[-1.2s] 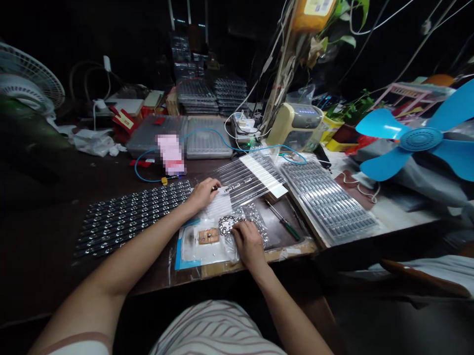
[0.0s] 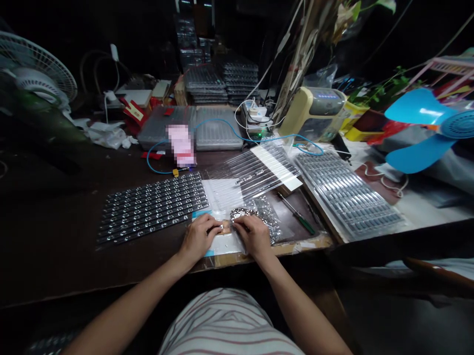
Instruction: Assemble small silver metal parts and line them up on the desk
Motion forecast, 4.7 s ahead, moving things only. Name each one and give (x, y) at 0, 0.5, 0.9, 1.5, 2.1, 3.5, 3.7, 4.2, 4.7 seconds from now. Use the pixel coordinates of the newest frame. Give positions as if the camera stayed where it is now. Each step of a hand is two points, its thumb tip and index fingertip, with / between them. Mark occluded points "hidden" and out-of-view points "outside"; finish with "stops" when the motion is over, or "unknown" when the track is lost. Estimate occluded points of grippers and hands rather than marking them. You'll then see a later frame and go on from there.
small silver metal piece: (221, 227) (217, 219) (221, 218) (229, 228) (199, 211) hidden hidden hidden hidden
small silver metal piece: (239, 181) (239, 181) (239, 181) (239, 181) (239, 181) (215, 221) (220, 224) (222, 226) (216, 219)
left hand: (220, 227)/(223, 226) (215, 220)/(217, 219) (221, 218)/(223, 217) (229, 228)/(231, 225) (200, 211)/(201, 209) (215, 223)/(217, 219) (220, 225)/(222, 224) (221, 226)/(223, 226) (215, 219)/(217, 220)
right hand: (235, 222)/(234, 222) (224, 223)/(221, 217) (239, 220)/(238, 222) (240, 219)/(240, 222) (233, 224)/(230, 223) (244, 218)/(241, 214) (247, 218)/(242, 214) (241, 220)/(240, 221) (226, 223)/(223, 216)

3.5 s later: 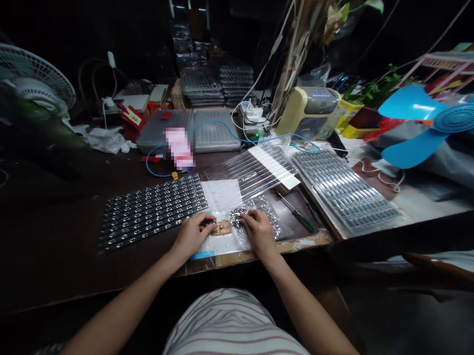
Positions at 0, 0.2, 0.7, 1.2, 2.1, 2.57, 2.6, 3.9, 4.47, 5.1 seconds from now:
small silver metal piece: (214, 222) (220, 225) (221, 227) (215, 220) (229, 227) (212, 213) (208, 211) hidden hidden hidden
small silver metal piece: (247, 178) (247, 178) (247, 178) (247, 178) (247, 178) (247, 178) (247, 178) (215, 205) (220, 227) (216, 222)
left hand: (215, 224)/(216, 220) (220, 226)/(221, 224) (221, 227)/(222, 227) (214, 220)/(216, 221) (229, 227)/(229, 227) (214, 215)/(215, 213) (211, 213)/(211, 211) (215, 204)/(220, 201) (220, 227)/(223, 224) (216, 221)/(218, 220)
right hand: (243, 218)/(240, 215) (246, 218)/(241, 215) (240, 220)/(239, 221) (225, 224)/(222, 217) (246, 218)/(243, 219) (236, 222)/(236, 223) (233, 224)/(234, 225) (248, 220)/(243, 219) (250, 218)/(242, 213) (219, 227)/(219, 226)

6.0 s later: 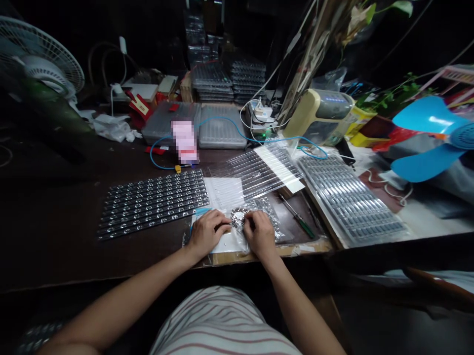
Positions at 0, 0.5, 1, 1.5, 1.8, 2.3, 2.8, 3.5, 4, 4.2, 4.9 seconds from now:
green-handled screwdriver: (298, 217) (298, 217) (298, 217) (296, 216) (252, 242) (246, 248) (243, 255) (242, 237) (240, 231) (238, 227) (237, 231)
small silver metal piece: (230, 226) (230, 226) (228, 222) (213, 210) (219, 217) (218, 221) (217, 227) (219, 220) stops
left hand: (230, 225)/(232, 223) (229, 226)/(231, 225) (227, 223)/(230, 221) (216, 208)/(216, 205) (223, 213)/(222, 211) (222, 219)/(222, 214) (223, 226)/(222, 221) (226, 217)/(224, 215) (225, 213)/(223, 212) stops
right hand: (249, 220)/(245, 219) (245, 218)/(242, 217) (239, 219)/(237, 219) (297, 219)/(297, 214) (256, 247)/(249, 240) (249, 247)/(237, 244) (246, 246)/(237, 261) (239, 235)/(239, 237) (235, 229)/(240, 233) (235, 228)/(237, 226) (234, 230)/(235, 237)

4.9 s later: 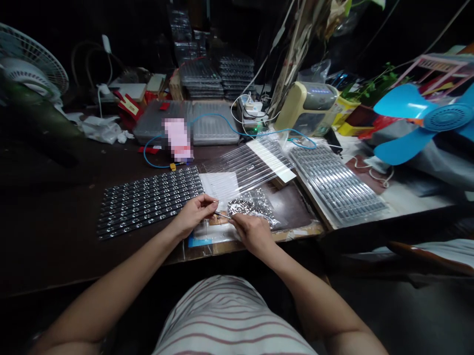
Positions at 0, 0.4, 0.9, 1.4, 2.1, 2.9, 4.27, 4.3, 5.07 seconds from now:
green-handled screwdriver: (234, 220) (231, 218) (237, 219) (239, 225) (237, 227) (298, 209) (304, 209) stops
small silver metal piece: (215, 209) (211, 208) (207, 205) (210, 207) (210, 207) (193, 193) hidden hidden hidden
small silver metal piece: (250, 167) (250, 167) (250, 167) (250, 167) (250, 167) (250, 167) (225, 180) (221, 190) (207, 216)
left hand: (220, 205)/(217, 204) (217, 200)/(214, 202) (212, 200)/(210, 199) (215, 202)/(216, 201) (215, 204)/(216, 202) (196, 192)/(194, 186) (227, 185)/(229, 183) (222, 192)/(225, 189) (206, 218)/(209, 214)
right hand: (231, 219)/(233, 226) (238, 228)/(227, 220) (242, 215)/(237, 220) (240, 223)/(238, 220) (238, 226)/(234, 224) (297, 211)/(298, 205) (243, 213)/(239, 211) (243, 212)/(238, 211) (244, 230)/(247, 210)

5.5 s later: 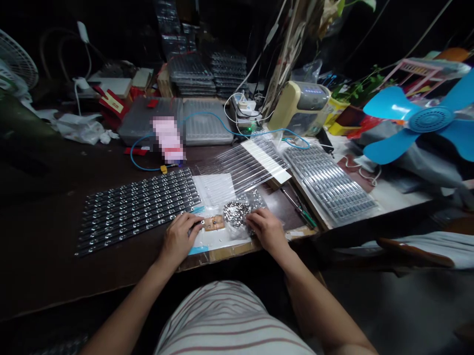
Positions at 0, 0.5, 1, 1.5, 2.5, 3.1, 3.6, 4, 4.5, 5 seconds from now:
small silver metal piece: (202, 222) (201, 223) (200, 222) (201, 222) (207, 220) (214, 221) (208, 216) (216, 215) (222, 221) (204, 208)
left hand: (201, 224)/(204, 220) (201, 223)/(204, 220) (201, 222)/(202, 219) (200, 223)/(202, 219) (207, 220)/(209, 218) (213, 222)/(215, 221) (206, 215)/(209, 214) (216, 216)/(219, 214) (222, 222)/(224, 220) (205, 206)/(206, 205)
right hand: (247, 218)/(245, 220) (244, 212)/(249, 217) (238, 213)/(238, 213) (220, 217)/(217, 216) (234, 212)/(234, 212) (239, 211)/(236, 211) (211, 222)/(210, 220) (232, 212)/(232, 210) (235, 211)/(233, 211) (238, 210)/(234, 210)

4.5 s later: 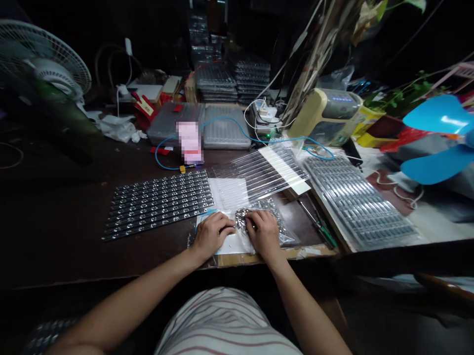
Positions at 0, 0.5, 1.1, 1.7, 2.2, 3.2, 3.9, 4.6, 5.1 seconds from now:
empty clear plastic tray: (358, 200) (358, 200) (358, 200) (369, 198) (369, 198) (384, 198) (369, 202) (248, 174) (159, 197)
small silver metal piece: (234, 227) (218, 211) (212, 206) hidden hidden hidden hidden hidden hidden
left hand: (233, 227)/(236, 225) (218, 209)/(219, 208) (209, 207)/(212, 206) (221, 206)/(223, 201) (322, 155)/(329, 156) (287, 117)/(278, 120) (340, 156)/(334, 159) (184, 154)/(174, 153) (107, 201)/(109, 200)
right hand: (248, 218)/(245, 217) (250, 217)/(246, 216) (244, 221)/(241, 219) (364, 237)/(372, 226) (366, 236)/(381, 230) (367, 233)/(381, 229) (378, 239)/(430, 244) (293, 208)/(301, 185) (207, 197)/(207, 183)

